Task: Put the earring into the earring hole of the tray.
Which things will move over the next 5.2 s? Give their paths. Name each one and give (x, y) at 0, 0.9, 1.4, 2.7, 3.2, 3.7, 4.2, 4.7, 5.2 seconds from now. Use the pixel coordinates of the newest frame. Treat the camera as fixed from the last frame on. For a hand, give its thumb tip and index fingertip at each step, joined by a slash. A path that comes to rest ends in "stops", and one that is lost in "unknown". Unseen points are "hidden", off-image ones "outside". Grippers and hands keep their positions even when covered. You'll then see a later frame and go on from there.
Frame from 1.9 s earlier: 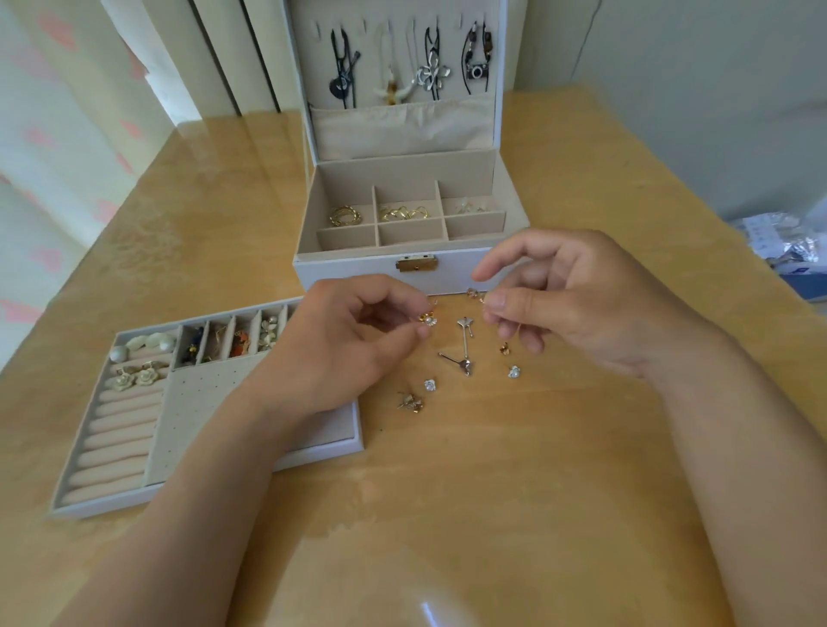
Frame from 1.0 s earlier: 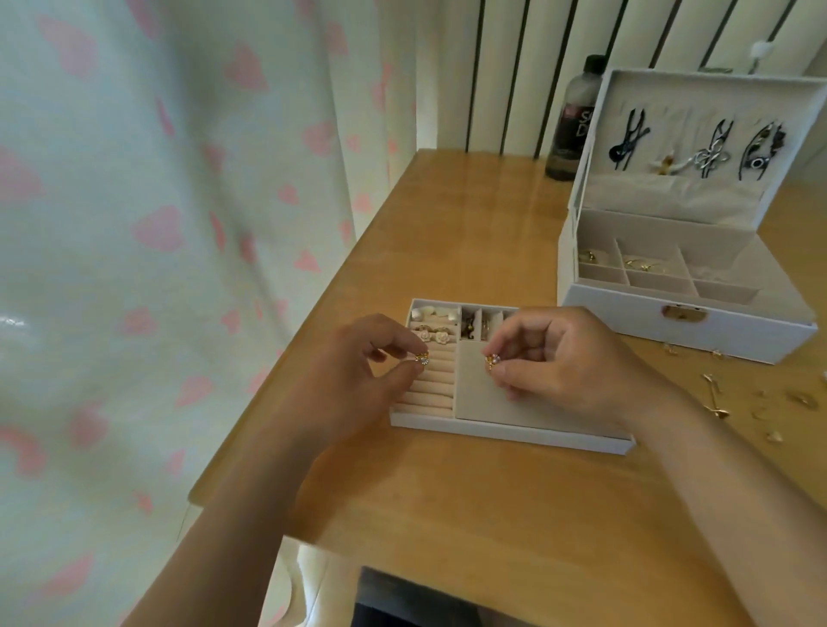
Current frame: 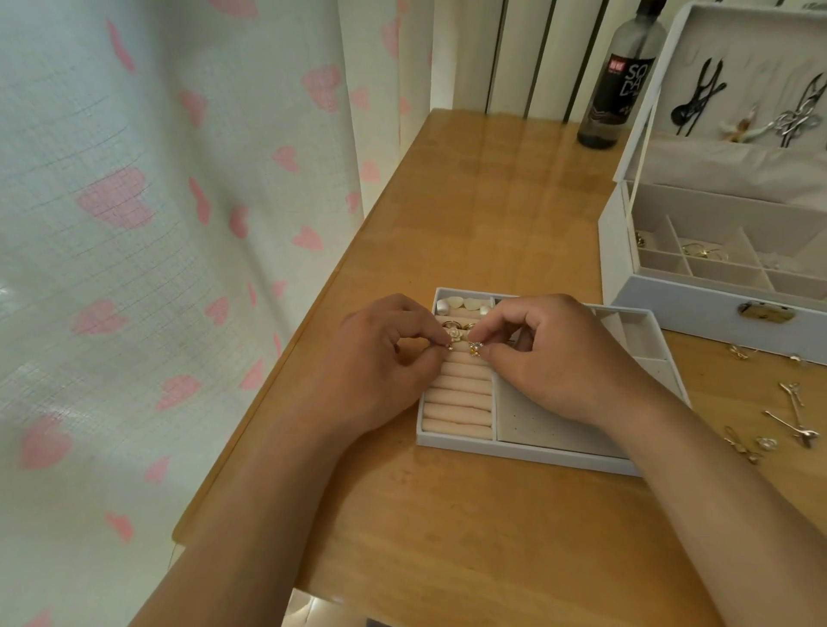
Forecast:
right hand: (483, 344)/(466, 344) (485, 352)/(485, 353) (488, 347)/(481, 351) (499, 339)/(488, 342) (482, 351)/(486, 356) (470, 349)/(478, 359) (476, 348)/(476, 353) (474, 345)/(484, 357) (464, 346)/(470, 355)

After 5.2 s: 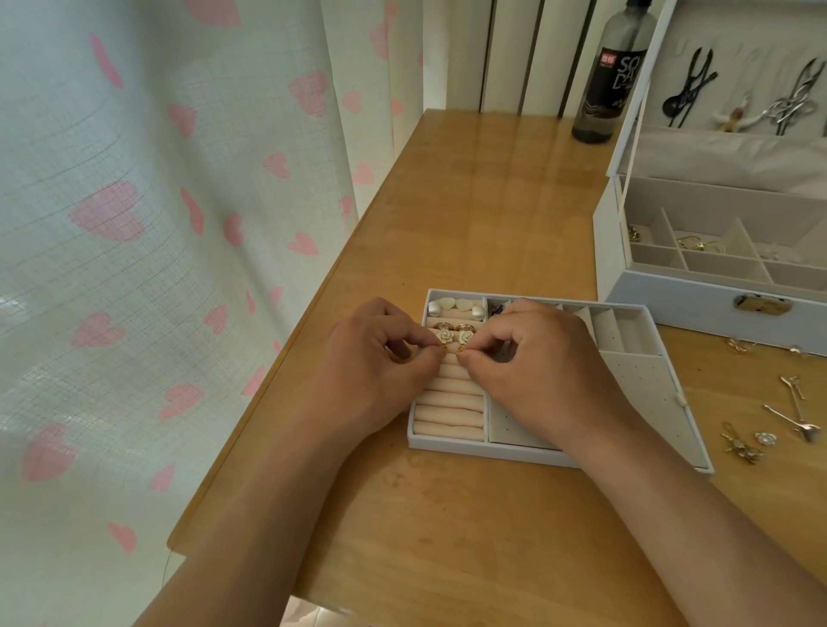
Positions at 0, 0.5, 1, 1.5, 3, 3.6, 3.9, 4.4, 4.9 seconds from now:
clear crystal stud earring: (765, 438) (765, 438) (765, 438) hidden (434, 361) (446, 354) (457, 359) stops
clear crystal stud earring: hidden hidden outside outside (482, 357) (470, 361) (468, 361) (464, 363) (460, 361)
left hand: (441, 346)/(444, 344) (493, 311)/(504, 319) (800, 433)/(797, 408) (796, 429)/(798, 427) (427, 364)/(436, 356) (443, 352)/(448, 348) (454, 355)/(463, 352) (446, 362)/(457, 360) (445, 359)/(456, 354)
right hand: (457, 347)/(462, 356) (569, 266)/(574, 282) outside outside (483, 354)/(476, 352) (470, 363)/(474, 362) (464, 363)/(472, 364) (469, 358)/(461, 356) (462, 361)/(452, 361)

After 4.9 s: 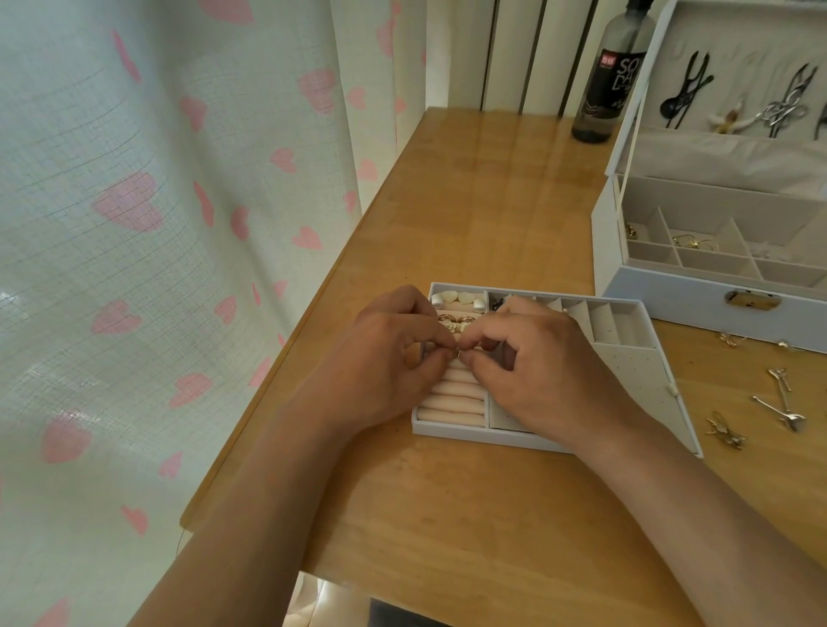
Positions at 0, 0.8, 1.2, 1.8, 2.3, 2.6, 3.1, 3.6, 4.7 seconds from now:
left hand: (447, 349)/(458, 344) (451, 347)/(457, 344) (444, 344)/(456, 340) (431, 338)/(447, 324) (432, 335)/(446, 331) (429, 336)/(445, 332) (443, 348)/(458, 342) (445, 348)/(457, 340) (681, 357)/(714, 358)
right hand: (464, 351)/(454, 350) (466, 347)/(483, 355) (484, 345)/(480, 350) (483, 338)/(479, 343) (456, 345)/(435, 328) (455, 346)/(433, 329) (482, 339)/(459, 333) (492, 339)/(473, 342) (764, 309)/(735, 305)

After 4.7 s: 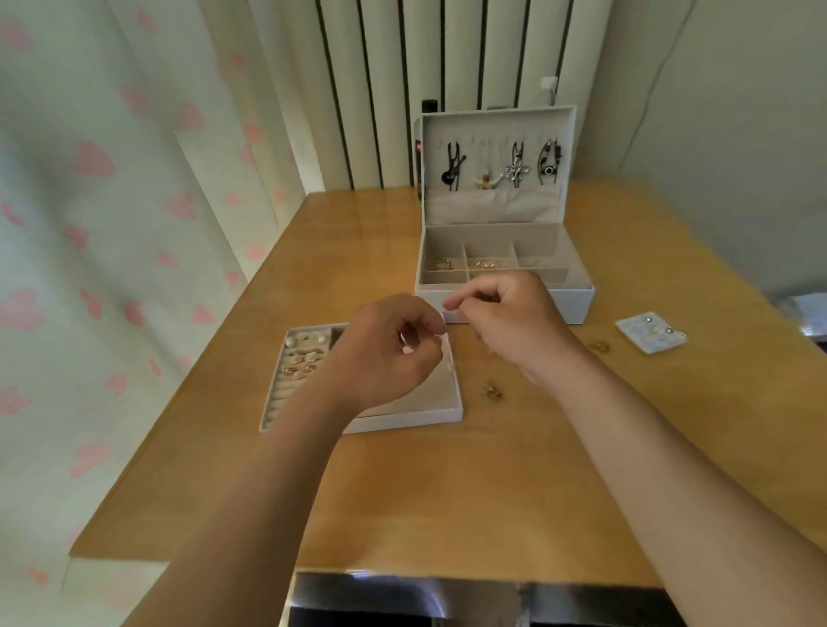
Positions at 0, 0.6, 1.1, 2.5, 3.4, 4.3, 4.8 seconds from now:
small gold stud earring: hidden (573, 367) (573, 367) (565, 335) (286, 377) (297, 384) (295, 385)
small gold stud earring: hidden (577, 349) (577, 349) (588, 328) (317, 372) (316, 382) (315, 384)
left hand: (426, 342)/(440, 338) (520, 345)/(528, 337) (548, 342)/(545, 348) (565, 332)/(567, 329) (273, 379)/(287, 372) (282, 388)/(295, 380) (281, 387)/(301, 378)
right hand: (463, 302)/(439, 303) (604, 326)/(585, 323) (603, 342)/(579, 331) (591, 326)/(594, 328) (322, 369)/(309, 372) (334, 371)/(320, 377) (330, 386)/(321, 388)

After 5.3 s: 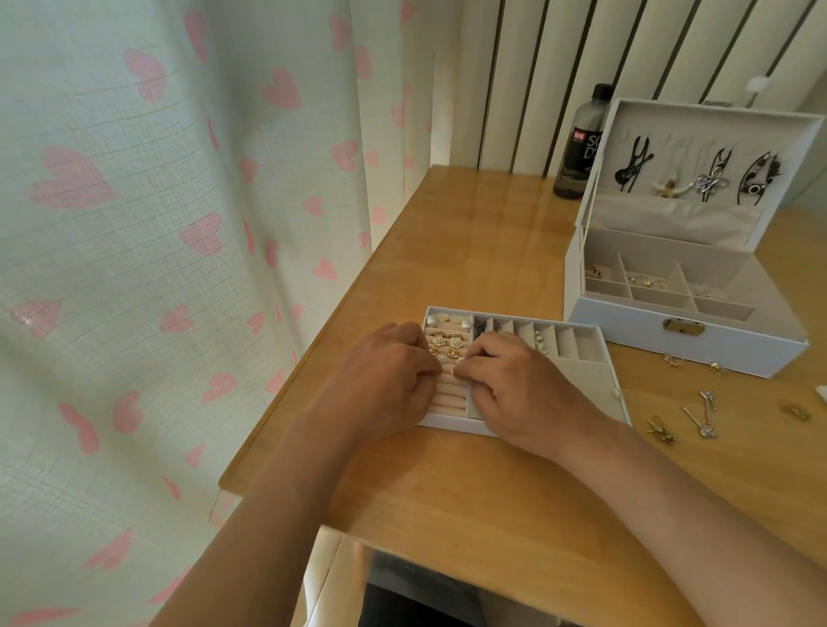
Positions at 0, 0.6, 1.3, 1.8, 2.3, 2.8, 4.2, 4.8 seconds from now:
small gold hoop earring: (672, 361) hidden hidden hidden hidden (751, 351) (752, 335) (757, 337)
small gold hoop earring: (715, 366) (715, 366) (715, 366) (718, 366) (723, 364) (729, 361) (786, 354) (775, 359)
left hand: (430, 372)/(446, 368) (557, 356)/(569, 356) (671, 360)/(670, 366) (700, 362)/(694, 366) (684, 358)/(672, 361) (734, 360)/(729, 350) (737, 338)/(742, 327) (740, 338)/(755, 328)
right hand: (471, 376)/(452, 376) (624, 370)/(592, 365) (784, 372)/(762, 362) (723, 365)/(719, 370) (734, 368)/(731, 375) (739, 359)/(736, 341) (804, 362)/(786, 337) (782, 362)/(778, 344)

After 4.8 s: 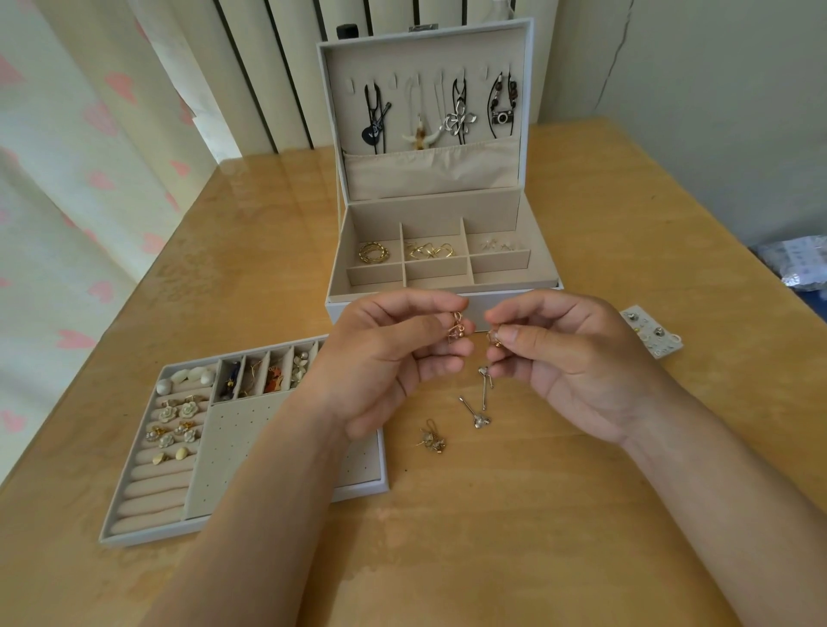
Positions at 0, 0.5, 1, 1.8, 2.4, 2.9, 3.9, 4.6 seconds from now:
small gold hoop earring: (456, 326) (460, 324) (454, 326) (135, 449) (152, 465) (160, 466) (106, 463) (120, 461)
small gold hoop earring: (495, 337) (498, 337) (488, 341) (208, 443) (157, 472) (156, 472) (133, 460) (156, 449)
left hand: (453, 325)/(469, 307) (451, 326)/(469, 309) (443, 330)/(455, 319) (132, 443)/(130, 451) (136, 463)/(160, 457) (136, 465)/(173, 450) (98, 467)/(97, 465) (110, 465)/(115, 458)
right hand: (500, 340)/(486, 324) (503, 338)/(488, 324) (496, 349)/(486, 332) (215, 431)/(213, 415) (170, 459)/(153, 453) (171, 462)/(148, 472) (159, 445)/(136, 469) (174, 452)/(158, 452)

